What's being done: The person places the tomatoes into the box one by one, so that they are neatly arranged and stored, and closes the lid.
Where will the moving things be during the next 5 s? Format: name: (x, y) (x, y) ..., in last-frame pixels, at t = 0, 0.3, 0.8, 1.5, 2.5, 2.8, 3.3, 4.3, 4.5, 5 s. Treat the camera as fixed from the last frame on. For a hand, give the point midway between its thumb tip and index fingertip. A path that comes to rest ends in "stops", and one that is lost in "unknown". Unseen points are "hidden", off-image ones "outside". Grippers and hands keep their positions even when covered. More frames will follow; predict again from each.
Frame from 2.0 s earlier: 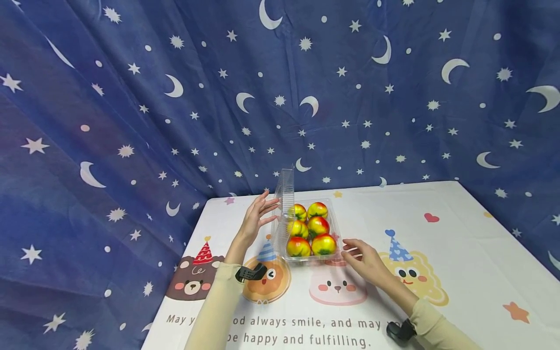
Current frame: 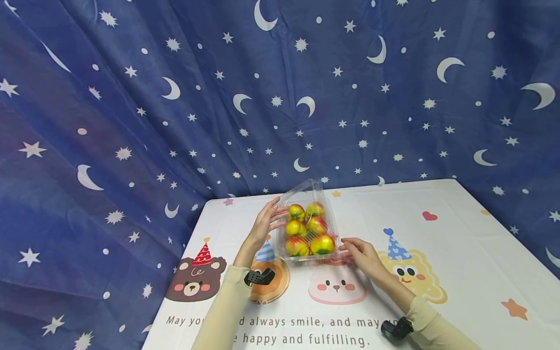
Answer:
left hand: (278, 201) (278, 201) (284, 203) (298, 211) (305, 221) (304, 221) (306, 220) (306, 221) stops

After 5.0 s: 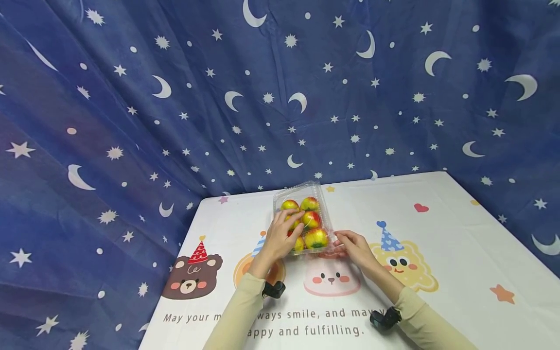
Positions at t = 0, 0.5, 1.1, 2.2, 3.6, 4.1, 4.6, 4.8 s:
right hand: (336, 235) (336, 234) (336, 235) (335, 236) (332, 239) (333, 238) (333, 230) (332, 218)

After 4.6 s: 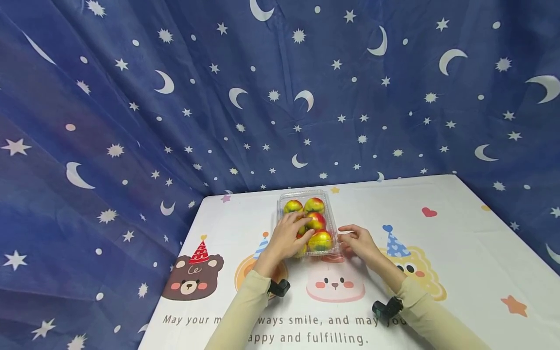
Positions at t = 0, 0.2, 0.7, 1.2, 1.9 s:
right hand: (339, 233) (338, 221) (331, 205) (326, 198) (324, 195)

